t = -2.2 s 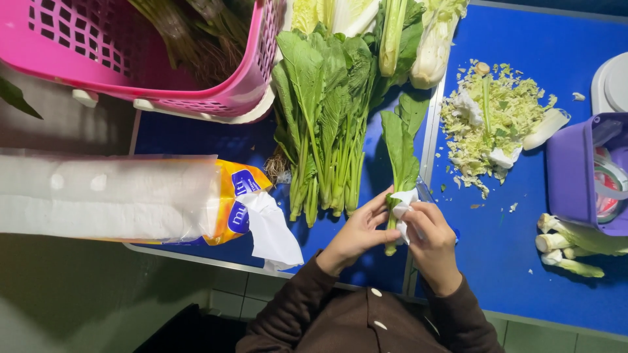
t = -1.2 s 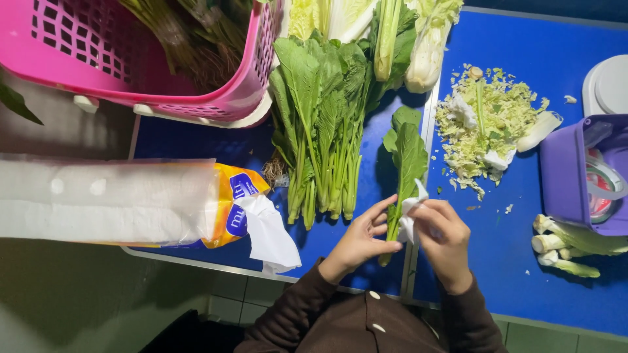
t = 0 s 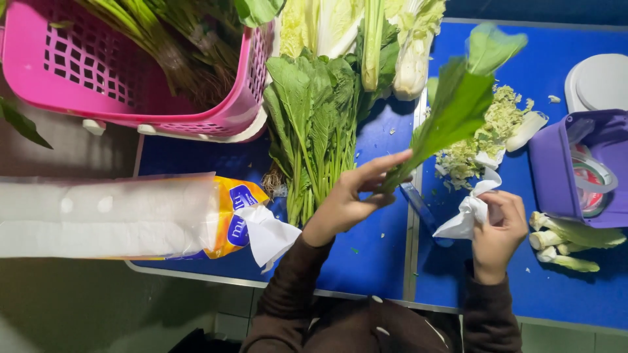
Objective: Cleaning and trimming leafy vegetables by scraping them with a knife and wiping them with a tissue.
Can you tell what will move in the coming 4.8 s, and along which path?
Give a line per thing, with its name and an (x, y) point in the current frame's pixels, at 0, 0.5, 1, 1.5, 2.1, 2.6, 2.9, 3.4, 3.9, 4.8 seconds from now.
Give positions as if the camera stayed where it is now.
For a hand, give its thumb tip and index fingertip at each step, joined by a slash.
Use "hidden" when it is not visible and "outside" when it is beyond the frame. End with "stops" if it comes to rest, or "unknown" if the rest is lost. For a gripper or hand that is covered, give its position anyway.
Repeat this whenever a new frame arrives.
leafy green mustard stalk: (449, 113) (374, 9) (368, 13) stops
crumpled white tissue: (469, 211) (487, 221) (464, 213) (432, 206) (423, 221) (413, 213) (399, 213) (389, 231) (387, 227) (380, 232)
left hand: (393, 202)/(409, 155) (368, 14)/outside (368, 81)/(361, 52) (310, 194)/(308, 175) (324, 265)/(308, 249) (335, 266)/(321, 248) (327, 264)/(313, 249) (317, 264)/(306, 247) (336, 294)/(332, 261) (309, 272)/(308, 257)
right hand: (472, 197)/(479, 197) (487, 211)/(492, 208) (463, 207)/(465, 202) (436, 209)/(443, 200) (434, 215)/(438, 201) (414, 205)/(412, 196) (418, 194)/(414, 185) (427, 192)/(419, 180) (400, 203)/(392, 193) (389, 202)/(381, 191)

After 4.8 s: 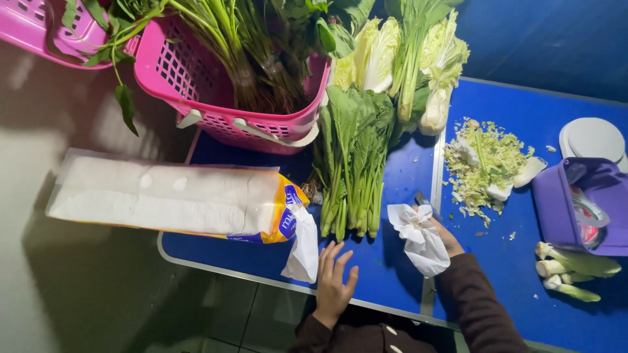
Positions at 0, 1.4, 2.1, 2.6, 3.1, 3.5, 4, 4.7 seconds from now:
leafy green mustard stalk: hidden (380, 167) (406, 172) (418, 173) (409, 179) (400, 177) (385, 179) (379, 179)
crumpled white tissue: (418, 236) (444, 238) (453, 219) stops
blue utility knife: (424, 203) (424, 203) (424, 203) (424, 203) (424, 203) (424, 203) (424, 203) (441, 215)
left hand: (354, 267)/(353, 254) (386, 221)/(367, 189) (411, 242)/(398, 212) (413, 243)/(404, 210) (419, 245)/(410, 225) (419, 242)/(407, 221) (396, 229)/(386, 214) (410, 241)/(392, 217)
right hand: (419, 218)/(411, 209) (421, 225)/(423, 218) (429, 226)/(429, 212) (423, 222)/(416, 209) (423, 224)/(418, 213) (422, 218)/(421, 212) (474, 175)/(491, 151) (445, 226)/(447, 215)

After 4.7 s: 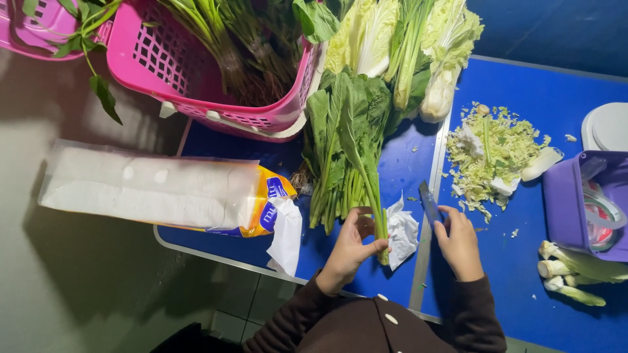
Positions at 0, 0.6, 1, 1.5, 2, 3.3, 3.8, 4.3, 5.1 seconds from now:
leafy green mustard stalk: (363, 172) (348, 180) (351, 182) (354, 173) (318, 188) (322, 191) (420, 103) (419, 95) (419, 103)
blue utility knife: (432, 210) (459, 221) (428, 244) (430, 235) (444, 244) (438, 251) (545, 216) (539, 198) (519, 187)
left hand: (390, 240)/(376, 212) (390, 240)/(379, 213) (396, 248)/(390, 225) (399, 239)/(390, 232) (381, 230)/(373, 215) (400, 216)/(403, 204) (452, 162)/(459, 150) (449, 150)/(457, 140) (450, 160)/(461, 155)
right hand: (436, 222)/(439, 210) (434, 224)/(446, 202) (392, 253)/(395, 236) (400, 240)/(398, 229) (426, 253)/(430, 220) (418, 261)/(416, 230) (466, 209)/(469, 183) (469, 208)/(475, 183) (464, 201)/(473, 177)

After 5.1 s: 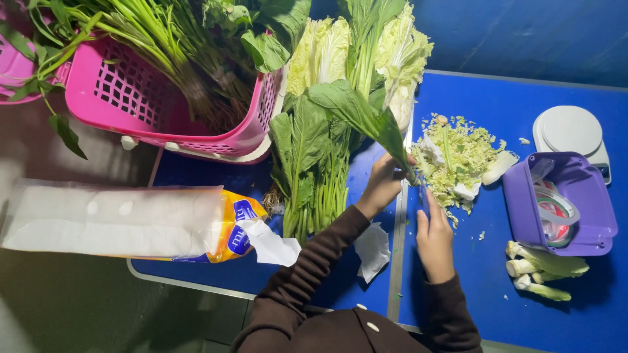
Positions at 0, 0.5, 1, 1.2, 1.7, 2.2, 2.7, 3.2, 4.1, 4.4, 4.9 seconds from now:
leafy green mustard stalk: (373, 120) (321, 146) (247, 193) (250, 196) (261, 199) (308, 176) (315, 171) (315, 170) (325, 168) stops
crumpled white tissue: (372, 251) (372, 251) (372, 251) (372, 251) (381, 237) (371, 235) (370, 250) (372, 254) (382, 246) (391, 249) (372, 245)
blue utility knife: (426, 201) (410, 225) (388, 233) (388, 234) hidden hidden hidden hidden hidden hidden hidden
left hand: (408, 171)/(416, 166) (382, 188)/(383, 177) (318, 226)/(319, 214) (322, 228)/(322, 216) (332, 232)/(331, 219) (357, 226)/(353, 204) (357, 224)/(353, 193) (353, 229)/(352, 199) (343, 230)/(339, 201) (338, 223)/(336, 196) (341, 225)/(333, 193)
right hand: (422, 209)/(428, 187) (396, 235)/(410, 208) (393, 251)/(393, 225) (388, 243)/(389, 225) (390, 238)/(385, 231) (364, 233)/(365, 232) (377, 243)/(362, 245) (377, 244)/(372, 248) (395, 261)/(382, 245) (406, 248)/(387, 226) (376, 239)/(372, 239)

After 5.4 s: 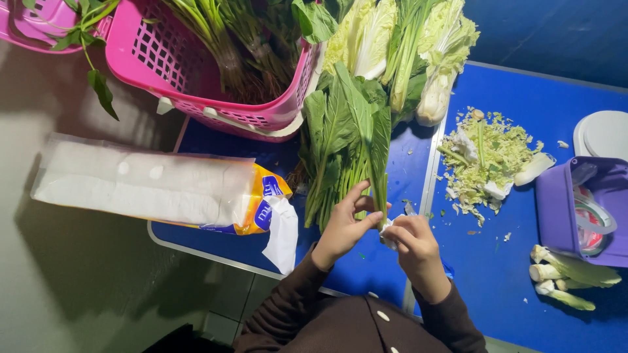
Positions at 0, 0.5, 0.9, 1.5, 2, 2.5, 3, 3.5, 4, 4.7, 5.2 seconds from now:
leafy green mustard stalk: (371, 145) (360, 152) (361, 154) (365, 152) (366, 151) (366, 149) (375, 147) (379, 149) (396, 153) (377, 154) (369, 156)
crumpled white tissue: (389, 233) (383, 240) (385, 244) (386, 253) (389, 242) (412, 251) (391, 240) (396, 238) (386, 246) (388, 247) (392, 249)
right hand: (391, 229)/(386, 238) (392, 235)/(391, 240) (395, 236)/(391, 240) (399, 234)/(398, 241) (392, 236)/(393, 241) (411, 238)/(411, 227) (385, 236)/(390, 240) (401, 234)/(400, 230) (394, 239)/(394, 235) (394, 243)/(392, 243) (404, 241)/(405, 239)

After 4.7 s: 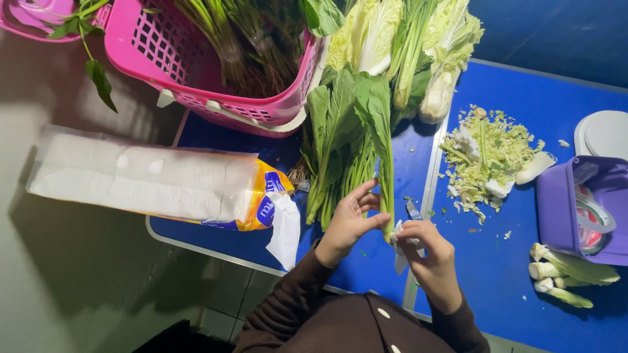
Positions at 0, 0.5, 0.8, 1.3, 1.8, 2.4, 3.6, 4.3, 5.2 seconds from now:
leafy green mustard stalk: (382, 149) (373, 152) (383, 155) (381, 184) (367, 226) (375, 221) (381, 217) (382, 214) (378, 225)
blue utility knife: (414, 213) (414, 213) (414, 213) (419, 229) (460, 227) (427, 245) (433, 247) (434, 239) (441, 247)
left hand: (389, 216)/(377, 178) (378, 207)/(370, 176) (384, 219)/(360, 172) (391, 231)/(396, 209) (393, 231)/(396, 211) (393, 224)/(398, 202) (393, 219)/(400, 200) (391, 217)/(399, 200) (395, 230)/(390, 222)
right hand: (398, 239)/(397, 239) (409, 237)/(410, 235) (405, 232)/(407, 228) (414, 250)/(435, 231) (456, 242)/(465, 221) (427, 266)/(430, 235) (433, 263)/(431, 233) (438, 259)/(438, 229) (443, 266)/(443, 236)

